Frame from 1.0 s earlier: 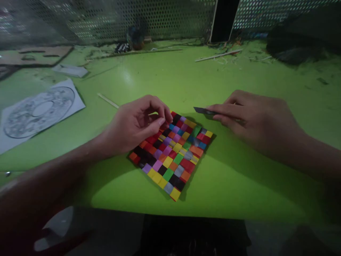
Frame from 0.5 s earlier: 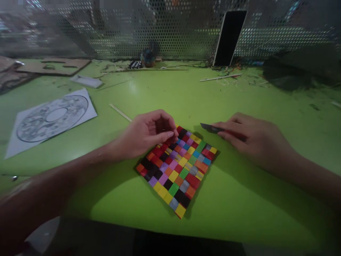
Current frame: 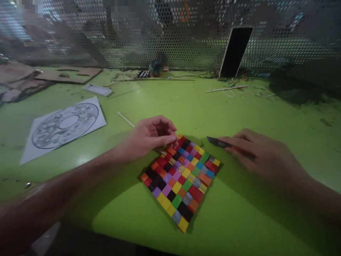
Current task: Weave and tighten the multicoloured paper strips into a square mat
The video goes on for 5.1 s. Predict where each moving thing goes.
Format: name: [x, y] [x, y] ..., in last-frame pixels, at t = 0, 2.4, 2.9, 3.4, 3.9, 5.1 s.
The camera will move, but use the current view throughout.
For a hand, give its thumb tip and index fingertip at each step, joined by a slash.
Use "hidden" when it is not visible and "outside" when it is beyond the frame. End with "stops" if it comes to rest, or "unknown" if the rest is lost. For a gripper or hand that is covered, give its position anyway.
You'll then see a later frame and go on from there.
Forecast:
orange-handled knife: [242, 151] [271, 162] stops
left hand: [178, 139]/[174, 133] [162, 123]/[169, 123] [165, 124]/[169, 125] [163, 123]/[170, 124] [166, 120]/[169, 116] [188, 125]/[184, 116]

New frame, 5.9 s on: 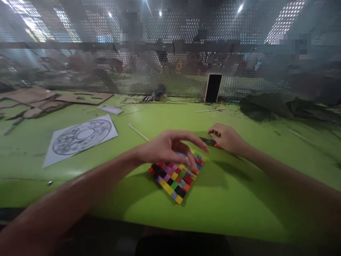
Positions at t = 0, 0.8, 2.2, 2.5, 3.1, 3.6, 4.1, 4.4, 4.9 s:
multicoloured woven paper mat on a stick: [177, 171] [174, 172] [176, 157] stops
orange-handled knife: [222, 146] [224, 147] [236, 142] stops
left hand: [195, 169]/[207, 153] [177, 148]/[178, 146] [174, 140]/[173, 137] stops
right hand: [211, 134]/[208, 136] [209, 136]/[204, 137] [224, 161]/[222, 161] [222, 160]/[224, 162] [218, 161]/[212, 159] [220, 155]/[212, 152] [218, 162]/[220, 156] [218, 158]/[218, 160] [217, 160]/[222, 160]

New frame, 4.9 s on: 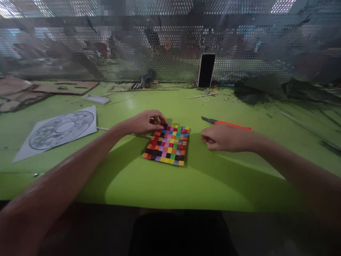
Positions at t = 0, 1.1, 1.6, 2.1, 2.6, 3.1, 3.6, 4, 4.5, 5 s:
multicoloured woven paper mat on a stick: [168, 144] [170, 144] [171, 144] [172, 143] [175, 147] [179, 147] [177, 145] stops
left hand: [165, 127]/[165, 124] [165, 128]/[168, 124] [165, 128]/[168, 125] [165, 128]/[169, 124] [171, 123]/[173, 120] [170, 125]/[166, 130] [169, 125]/[167, 128] stops
right hand: [208, 144]/[213, 144] [274, 159]/[269, 156] unknown

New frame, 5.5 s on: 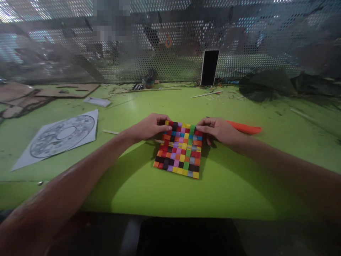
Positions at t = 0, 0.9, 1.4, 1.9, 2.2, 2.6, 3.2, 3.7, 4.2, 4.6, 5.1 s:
multicoloured woven paper mat on a stick: [179, 148] [180, 148] [180, 153] [180, 155] [180, 156] [181, 152] [185, 147] [184, 146] [186, 142] [187, 142] [189, 140]
left hand: [174, 128]/[172, 129] [174, 125]/[175, 125] [178, 129]/[176, 131] [179, 131]/[177, 132] [179, 131]/[176, 132] [176, 125]/[175, 127] [175, 137]/[176, 125] [176, 137]/[178, 123] [176, 134]/[177, 119] [176, 134]/[176, 119] [176, 135]/[171, 137]
right hand: [194, 128]/[197, 133] [198, 126]/[195, 127] [193, 132]/[192, 132] [192, 134]/[193, 132] [192, 134]/[193, 133] [194, 130]/[194, 130] [197, 127]/[198, 126] [197, 126]/[198, 126] [196, 122]/[197, 125] stops

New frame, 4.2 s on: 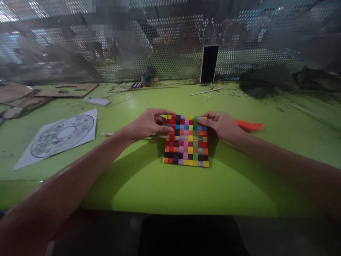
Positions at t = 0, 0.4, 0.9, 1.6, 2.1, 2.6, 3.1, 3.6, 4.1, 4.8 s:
left hand: [176, 132]/[177, 117] [176, 132]/[176, 117] [176, 133]/[171, 135] [175, 133]/[174, 134] [175, 132]/[172, 135] [176, 129]/[173, 133] [173, 131]/[175, 132] [173, 131]/[173, 133] stops

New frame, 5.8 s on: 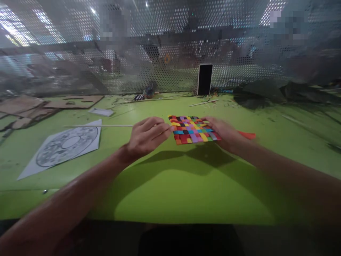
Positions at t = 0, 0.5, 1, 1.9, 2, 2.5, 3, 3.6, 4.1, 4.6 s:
multicoloured woven paper mat on a stick: [193, 129] [195, 118] [188, 124] [183, 126] [183, 126] [181, 127] [181, 130] [181, 123] [182, 124] [184, 129]
left hand: [170, 131]/[175, 134] [177, 136]/[168, 141] [175, 127]/[178, 131] [171, 124]/[174, 130] [172, 124]/[173, 130] [170, 122]/[172, 129] [176, 129]/[175, 134] [179, 126]/[180, 132] [180, 128]/[180, 136] [180, 187]/[184, 198]
right hand: [203, 121]/[200, 121] [204, 120]/[204, 111] [199, 126]/[198, 117] [195, 129]/[195, 121] [195, 131]/[194, 122] [195, 131]/[193, 123] [192, 133]/[191, 126] [186, 139]/[187, 132] [188, 139]/[188, 133] [193, 133]/[195, 127]

